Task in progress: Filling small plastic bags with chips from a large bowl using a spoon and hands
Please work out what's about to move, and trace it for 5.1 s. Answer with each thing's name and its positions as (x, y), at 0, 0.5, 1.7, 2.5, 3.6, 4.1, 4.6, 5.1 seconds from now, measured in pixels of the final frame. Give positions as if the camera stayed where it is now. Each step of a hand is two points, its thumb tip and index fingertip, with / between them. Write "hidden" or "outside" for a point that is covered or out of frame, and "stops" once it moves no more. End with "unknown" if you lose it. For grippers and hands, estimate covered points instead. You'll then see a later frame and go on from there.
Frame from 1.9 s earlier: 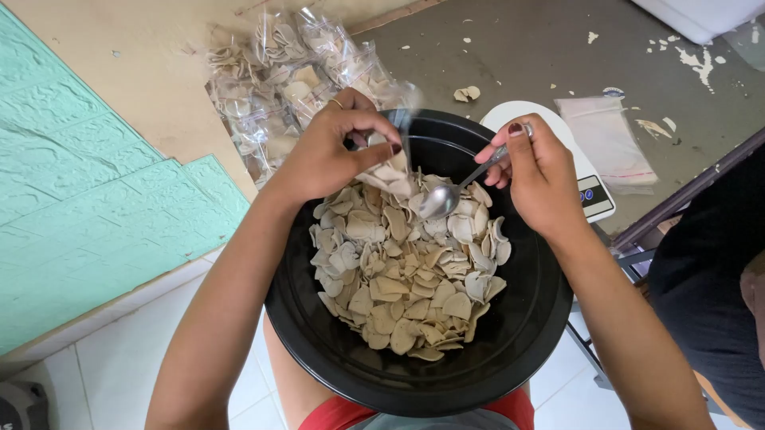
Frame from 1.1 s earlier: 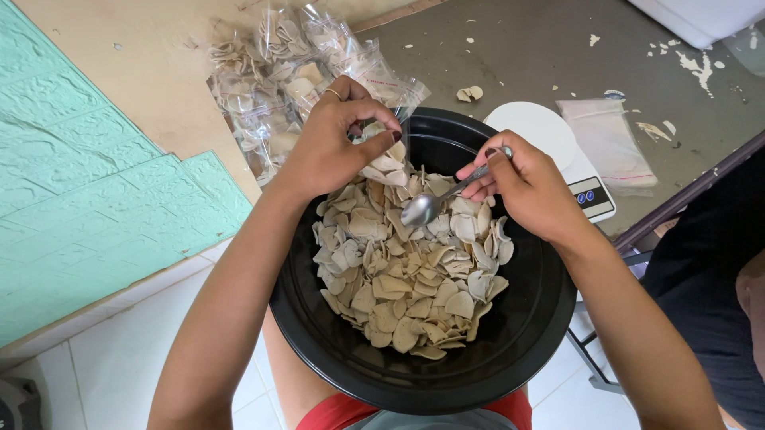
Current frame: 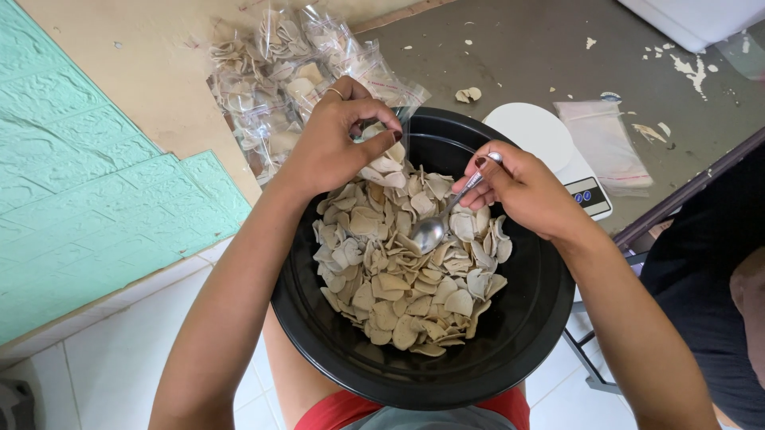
metal spoon: (452, 205) (443, 213) (440, 218) (493, 143) (527, 164) (497, 220) (492, 192) (496, 178)
small clear plastic bag: (387, 152) (388, 153) (388, 157) (391, 173) (403, 171) (424, 193) (438, 173) (411, 128)
left hand: (395, 134)/(403, 132) (396, 135)/(404, 131) (395, 140)/(402, 135) (405, 168)/(409, 160) (413, 167)/(422, 161) (437, 183)/(443, 169) (439, 223)/(444, 132) (431, 195)/(427, 131)
right hand: (479, 159)/(469, 178) (473, 171)/(462, 188) (477, 179)/(465, 182) (590, 118)/(593, 103) (642, 133)/(597, 132) (459, 190)/(455, 181) (461, 165)/(458, 157) (574, 111)/(517, 123)

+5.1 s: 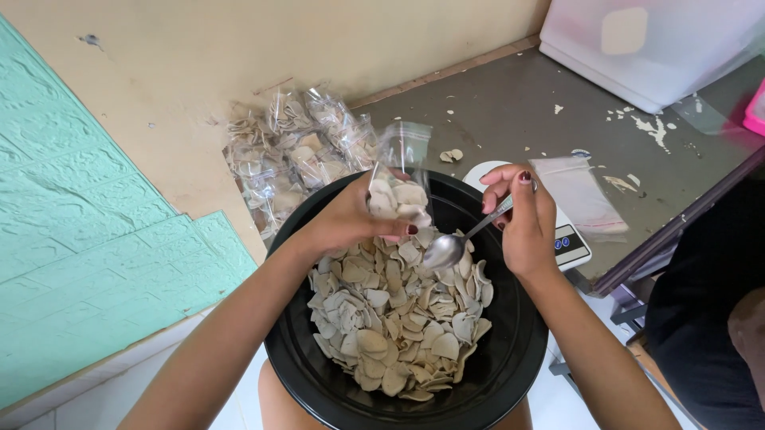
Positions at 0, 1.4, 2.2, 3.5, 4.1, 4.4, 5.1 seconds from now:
metal spoon: (473, 228) (395, 269) (399, 290) (456, 210) (491, 145) (450, 140) (517, 109)
small clear plastic bag: (399, 189) (389, 182) (391, 183) (385, 231) (397, 211) (402, 189) (503, 137)
large black bowl of chips: (406, 306) (406, 306) (406, 306) (406, 306) (406, 306) (406, 306) (399, 290)
left hand: (417, 244)/(414, 191) (392, 227)/(391, 190) (397, 222)/(392, 186) (382, 264)/(383, 208) (397, 256)/(397, 199) (409, 245)/(408, 192) (402, 230)/(389, 180)
right hand: (529, 172)/(486, 182) (426, 244)/(412, 258) (431, 270)/(417, 283) (498, 192)/(507, 211) (513, 178)/(506, 184) (446, 207)/(454, 181) (533, 124)/(527, 122)

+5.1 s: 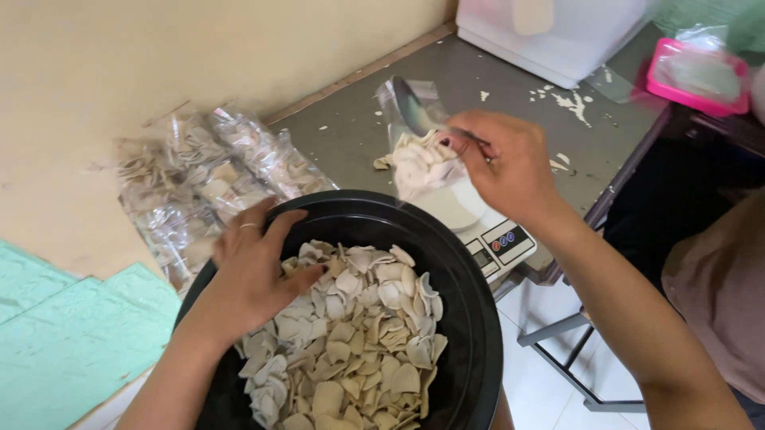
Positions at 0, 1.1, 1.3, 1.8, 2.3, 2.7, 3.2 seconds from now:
metal spoon: (428, 119) (447, 138) (455, 127) (467, 116) (442, 144) (421, 101) (319, 172)
small clear plastic bag: (418, 153) (455, 187) (457, 190) (457, 190) (452, 192) (406, 148) (286, 164)
large black bowl of chips: (337, 340) (349, 329) (350, 328) (349, 330) (347, 333) (354, 339) (340, 302)
left hand: (327, 274)/(304, 216) (297, 245)/(296, 210) (297, 244)/(297, 212) (295, 245)/(295, 218) (294, 242)/(294, 223) (323, 249)/(309, 200) (323, 199)/(289, 179)
right hand: (448, 134)/(441, 133) (462, 161)/(456, 145) (468, 151)/(465, 143) (488, 141)/(478, 146) (457, 161)/(452, 163) (427, 135)/(423, 131) (353, 217)/(335, 188)

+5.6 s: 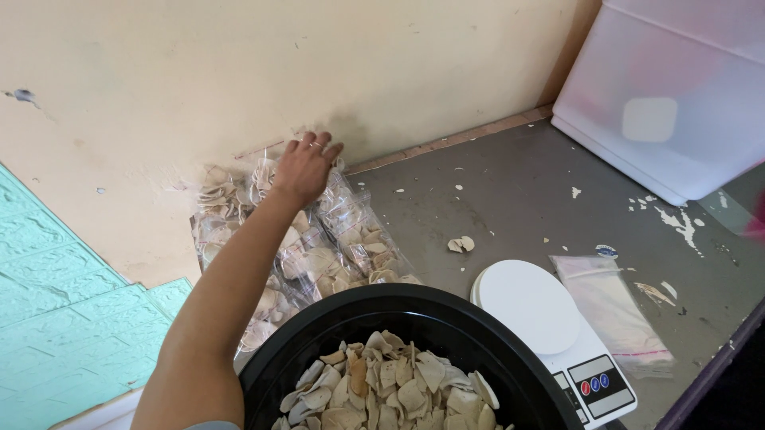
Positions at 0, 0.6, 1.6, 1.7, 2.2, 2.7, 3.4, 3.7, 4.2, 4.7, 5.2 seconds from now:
metal spoon: hidden hidden (730, 357) (711, 360) (667, 360) (663, 353) outside (552, 428) (407, 409) (432, 395) (435, 378)
small clear plastic bag: hidden hidden hidden hidden hidden hidden (724, 387) outside (383, 394) outside (417, 429)
large black bowl of chips: (400, 412) (400, 412) outside outside outside outside outside outside outside stops
left hand: (328, 166)/(336, 150) (330, 189)/(330, 169) (399, 385)/(388, 303) (404, 386)/(388, 308) (397, 389)/(382, 313) (396, 395)/(383, 312) (393, 395)/(387, 308) (389, 353)/(383, 303) (391, 313)/(379, 277) outside/(420, 372) outside/(434, 381)

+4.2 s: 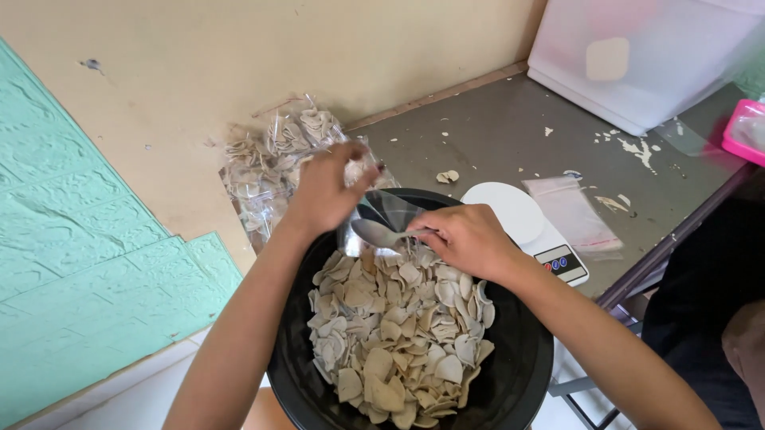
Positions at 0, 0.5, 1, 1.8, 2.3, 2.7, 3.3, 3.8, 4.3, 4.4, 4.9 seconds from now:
metal spoon: (394, 235) (411, 227) (413, 218) (408, 240) (407, 219) (414, 198) (428, 182) (411, 208) (400, 230) (400, 231) (393, 228)
small clear plastic bag: (378, 227) (385, 251) (401, 248) (409, 253) (396, 235) (399, 218) (402, 201) (395, 224) (395, 245) (393, 247) (392, 255)
left hand: (379, 169)/(370, 156) (408, 243)/(402, 213) (403, 248)/(411, 216) (416, 263)/(431, 218) (385, 217)/(390, 195) (366, 188)/(369, 187) (381, 241)/(388, 186) (394, 223)/(390, 173) (410, 253)/(416, 208) (411, 252)/(420, 212) (398, 244)/(410, 226)
right hand: (419, 233)/(413, 233) (433, 229)/(425, 229) (434, 227)/(432, 226) (419, 251)/(412, 233) (417, 244)/(415, 203) (420, 233)/(421, 190) (425, 218)/(433, 175) (421, 234)/(421, 194) (417, 241)/(412, 229) (418, 239)/(410, 233) (424, 239)/(410, 240)

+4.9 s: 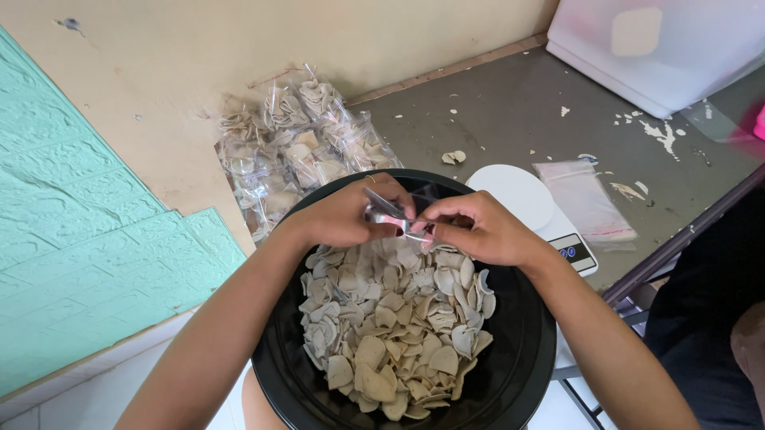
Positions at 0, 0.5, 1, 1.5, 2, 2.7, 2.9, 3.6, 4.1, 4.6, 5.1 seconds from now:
metal spoon: (397, 216) (412, 256) (417, 285) (398, 270) (396, 262) (438, 202) (436, 197) (427, 232) (407, 281) (390, 276) (385, 272)
small clear plastic bag: (394, 245) (403, 228) (396, 201) (399, 192) (396, 173) (374, 249) (384, 248) (394, 210) (385, 190) stops
left hand: (402, 233)/(416, 214) (387, 218)/(388, 212) (389, 200)/(378, 201) (392, 204)/(385, 196) (383, 183)/(380, 184) (392, 234)/(381, 233) (396, 238)/(389, 235) (387, 213)/(388, 206) (387, 198)/(377, 194) (385, 204)/(379, 197) (383, 198)/(382, 200)
right hand: (430, 229)/(415, 230) (431, 240)/(447, 252) (438, 275)/(444, 274) (423, 266)/(420, 272) (425, 259)/(418, 259) (469, 181)/(488, 203) (459, 191)/(480, 198) (446, 205)/(469, 217) (428, 273)/(436, 267) (417, 269)/(421, 269) (410, 268)/(410, 269)

